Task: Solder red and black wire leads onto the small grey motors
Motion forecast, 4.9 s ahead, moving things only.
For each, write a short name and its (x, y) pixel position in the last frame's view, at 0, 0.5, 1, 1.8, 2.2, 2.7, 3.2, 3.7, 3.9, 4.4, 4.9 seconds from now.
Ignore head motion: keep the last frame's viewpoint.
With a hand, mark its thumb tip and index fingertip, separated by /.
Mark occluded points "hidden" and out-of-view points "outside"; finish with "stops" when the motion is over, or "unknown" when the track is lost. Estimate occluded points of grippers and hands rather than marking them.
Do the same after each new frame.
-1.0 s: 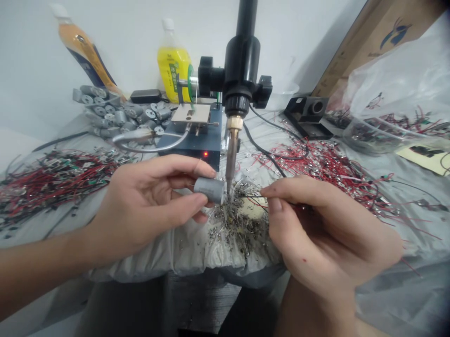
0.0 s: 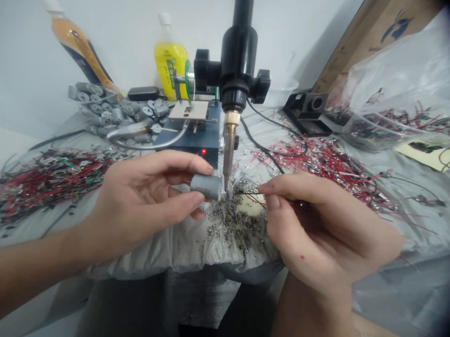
right hand: (272, 196)/(262, 195) (274, 194)/(266, 197) (271, 195)/(264, 195) (266, 193)/(258, 193) (267, 192)/(256, 194) (267, 191)/(256, 193) (262, 193)/(255, 194) stops

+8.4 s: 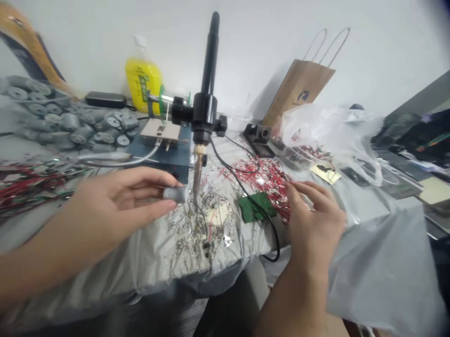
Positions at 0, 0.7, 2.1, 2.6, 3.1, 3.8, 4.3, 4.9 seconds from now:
small grey motor: (175, 194) (177, 199) (177, 213) stops
silver solder feed pen on flexible tube: (107, 156) (107, 156) (120, 174) (131, 183) (140, 190) (145, 191) (147, 190) (149, 190)
black and red wire lead with small component: (209, 229) (208, 234) (197, 243) stops
red wire lead with metal terminal: (287, 180) (263, 180) (249, 174) stops
left hand: (166, 199)/(170, 184) (175, 211)/(175, 193) (92, 164)/(119, 194) unknown
right hand: (289, 186)/(286, 185) (257, 188)/(261, 181) (245, 183)/(244, 181) stops

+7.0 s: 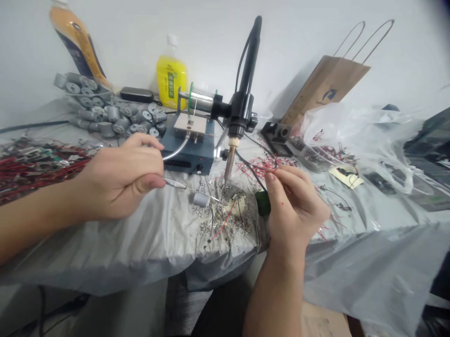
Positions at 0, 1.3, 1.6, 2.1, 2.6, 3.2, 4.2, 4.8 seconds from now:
left hand: (160, 181)/(146, 189) (167, 179)/(152, 186) (166, 181)/(153, 185) (167, 179)/(152, 186) (169, 180)/(153, 187) (175, 182)/(156, 188) stops

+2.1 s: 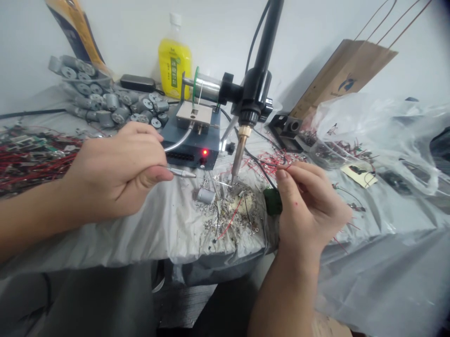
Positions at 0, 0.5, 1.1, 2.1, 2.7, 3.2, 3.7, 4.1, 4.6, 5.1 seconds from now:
small grey motor: (206, 196) (206, 196) (206, 196) (206, 196) (206, 196) (206, 196) (206, 196) (204, 197) (212, 186) (213, 186)
silver solder feed pen on flexible tube: (176, 172) (178, 173) (179, 174) (179, 175) (179, 175) (166, 148) (154, 124) stops
black and red wire lead with small component: (225, 227) (225, 227) (225, 227) (225, 227) (225, 227) (225, 227) (225, 227) (225, 227) (229, 215) (228, 212)
red wire lead with metal terminal: (282, 167) (282, 166) (280, 166) (282, 167) (283, 167) (283, 166) (290, 171) (353, 183) (304, 189) (264, 181)
left hand: (168, 174)/(151, 182) (170, 176)/(152, 183) (177, 178)/(155, 184) (174, 182)/(155, 186) (174, 179)/(154, 185) unknown
right hand: (278, 172)/(278, 172) (278, 172)/(279, 171) (277, 171)/(276, 172) (278, 171)/(279, 170) (278, 172)/(280, 170) (279, 171)/(280, 170) (283, 175)/(286, 172) (330, 180)/(356, 175) (294, 195)/(293, 185) (269, 185)/(263, 181)

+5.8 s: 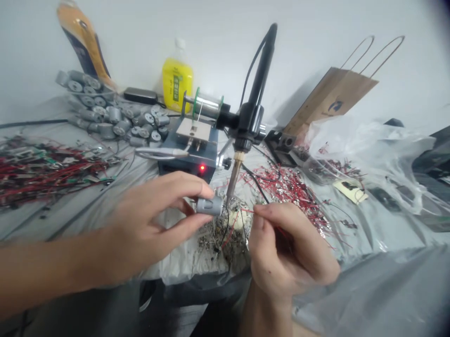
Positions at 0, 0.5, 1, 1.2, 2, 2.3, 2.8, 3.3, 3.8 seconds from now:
black and red wire lead with small component: (225, 234) (223, 230) (224, 235) (226, 239) (225, 239) (225, 239) (226, 240) (230, 248) (233, 252)
red wire lead with metal terminal: (250, 212) (244, 210) (242, 209) (242, 208) (242, 207) (242, 206) (243, 205) stops
left hand: (204, 210)/(209, 199) (204, 210)/(211, 196) (206, 206)/(213, 193) (205, 205)/(212, 192) (207, 204)/(214, 195) (208, 203)/(214, 196) (205, 202)/(216, 193) (208, 200)/(219, 192) (214, 204)/(222, 196)

